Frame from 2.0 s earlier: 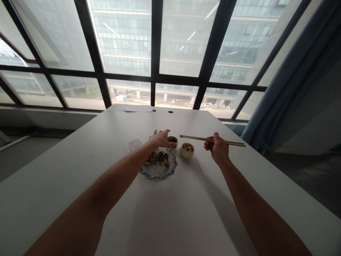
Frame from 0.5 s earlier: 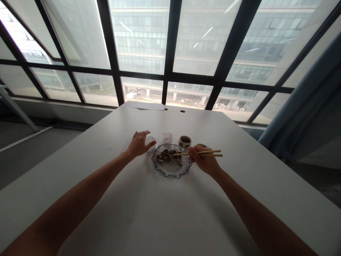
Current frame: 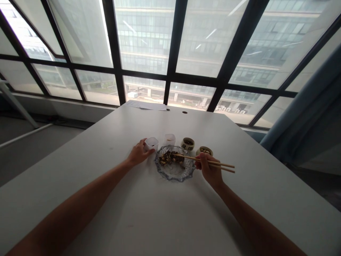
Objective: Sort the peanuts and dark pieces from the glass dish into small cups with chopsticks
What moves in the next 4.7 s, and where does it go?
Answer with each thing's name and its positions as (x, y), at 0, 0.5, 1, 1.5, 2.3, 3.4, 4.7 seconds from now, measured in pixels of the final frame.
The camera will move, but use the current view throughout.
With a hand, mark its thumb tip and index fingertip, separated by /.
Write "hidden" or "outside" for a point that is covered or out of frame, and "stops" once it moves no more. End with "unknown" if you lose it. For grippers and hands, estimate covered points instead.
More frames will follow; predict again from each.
pair of wooden chopsticks: (206, 162) (204, 161) (203, 165) (199, 175) (225, 155) (205, 159) (233, 148)
right hand: (201, 153)/(195, 159) (207, 150)/(199, 158) (203, 156)/(194, 162) (189, 170)/(186, 171) (222, 143)/(212, 152) (197, 153)/(196, 159) (238, 135)/(229, 145)

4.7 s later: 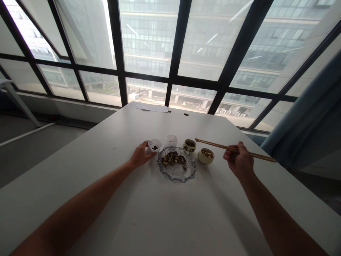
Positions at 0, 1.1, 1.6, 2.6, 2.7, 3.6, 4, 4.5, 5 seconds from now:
pair of wooden chopsticks: (235, 150) (232, 153) (202, 141) (197, 172) (197, 173) (200, 173) (209, 165) stops
left hand: (155, 152)/(152, 143) (172, 143)/(175, 128) (174, 144)/(170, 132) (159, 150)/(153, 142) (159, 150)/(153, 143) (159, 150)/(154, 142) (157, 151)/(153, 137) stops
right hand: (240, 138)/(231, 148) (233, 140)/(219, 149) (203, 132)/(196, 140) (190, 167)/(188, 175) (191, 166)/(188, 174) (196, 166)/(191, 172) (212, 155)/(203, 161) (213, 156)/(204, 162) (215, 156)/(204, 162)

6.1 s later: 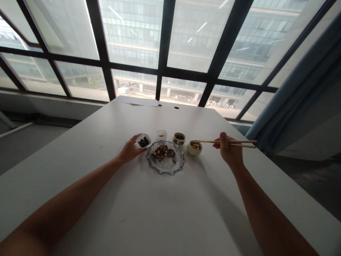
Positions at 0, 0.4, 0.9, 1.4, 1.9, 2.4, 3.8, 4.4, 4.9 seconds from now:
pair of wooden chopsticks: (224, 143) (201, 154) (199, 155) (202, 150) (202, 158) (209, 148) (217, 149) (195, 154) (203, 149)
left hand: (147, 148)/(144, 135) (148, 148)/(144, 135) (148, 148)/(144, 135) (148, 148)/(144, 135) (147, 145)/(141, 136) (158, 137)/(154, 125) (182, 144)/(178, 134) (165, 134)/(162, 127) (146, 145)/(138, 133)
right hand: (225, 130)/(218, 142) (192, 145)/(192, 157) (188, 149)/(190, 158) (203, 140)/(196, 148) (199, 149)/(192, 153) (214, 139)/(204, 146) (220, 139)/(207, 145) (187, 147)/(190, 158) (206, 137)/(199, 147)

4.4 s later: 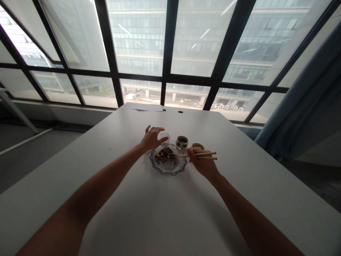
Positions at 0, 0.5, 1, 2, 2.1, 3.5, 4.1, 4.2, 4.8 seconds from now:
pair of wooden chopsticks: (195, 156) (204, 151) (205, 150) (211, 150) (208, 150) (191, 163) (193, 158) (195, 158) (192, 165)
left hand: (167, 137)/(165, 130) (150, 147)/(143, 137) (150, 148)/(144, 139) stops
right hand: (187, 149)/(191, 160) (206, 139)/(200, 149) (206, 140)/(201, 149) (207, 139)/(200, 150) (201, 140)/(198, 152) (180, 157)/(190, 167) (185, 151)/(191, 163) (186, 151)/(191, 162) (180, 160)/(191, 168)

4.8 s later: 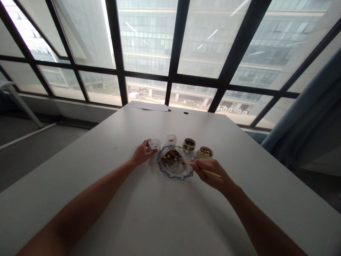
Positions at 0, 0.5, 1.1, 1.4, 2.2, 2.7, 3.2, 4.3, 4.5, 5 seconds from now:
pair of wooden chopsticks: (203, 171) (205, 164) (204, 163) (202, 167) (205, 161) (205, 162) (205, 163) (214, 155) (221, 154) (227, 158)
left hand: (156, 149)/(151, 140) (156, 150)/(151, 140) (156, 150)/(151, 140) (157, 150)/(151, 140) (157, 150)/(151, 140) (157, 150)/(152, 140) (157, 150)/(152, 140) (156, 148)/(150, 138) (156, 147)/(148, 136) (195, 150)/(188, 141)
right hand: (191, 164)/(202, 174) (194, 158)/(201, 169) (194, 155)/(198, 167) (192, 161)/(200, 172) (200, 151)/(196, 160) (198, 154)/(197, 163) (197, 154)/(196, 165) (218, 145)/(209, 153) (226, 144)/(215, 151) (226, 149)/(218, 152)

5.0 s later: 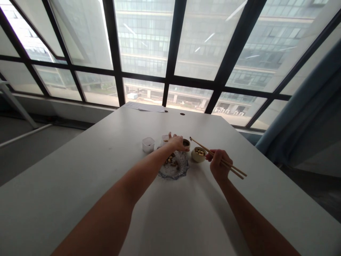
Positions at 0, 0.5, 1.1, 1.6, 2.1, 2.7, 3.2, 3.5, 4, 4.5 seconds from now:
pair of wooden chopsticks: (218, 158) (213, 154) (203, 158) (196, 163) (195, 160) (197, 162) (196, 161) (202, 160) (202, 159) (194, 162)
left hand: (190, 150)/(183, 141) (188, 151)/(185, 138) (180, 142)/(178, 134) (151, 146)/(146, 137) (152, 148)/(146, 138) stops
right hand: (217, 149)/(210, 152) (212, 146)/(206, 150) (197, 151)/(195, 158) (189, 157)/(187, 164) (190, 152)/(187, 158) (192, 155)/(188, 160) (192, 154)/(188, 159) (202, 151)/(195, 156) (197, 151)/(193, 157) (187, 157)/(186, 161)

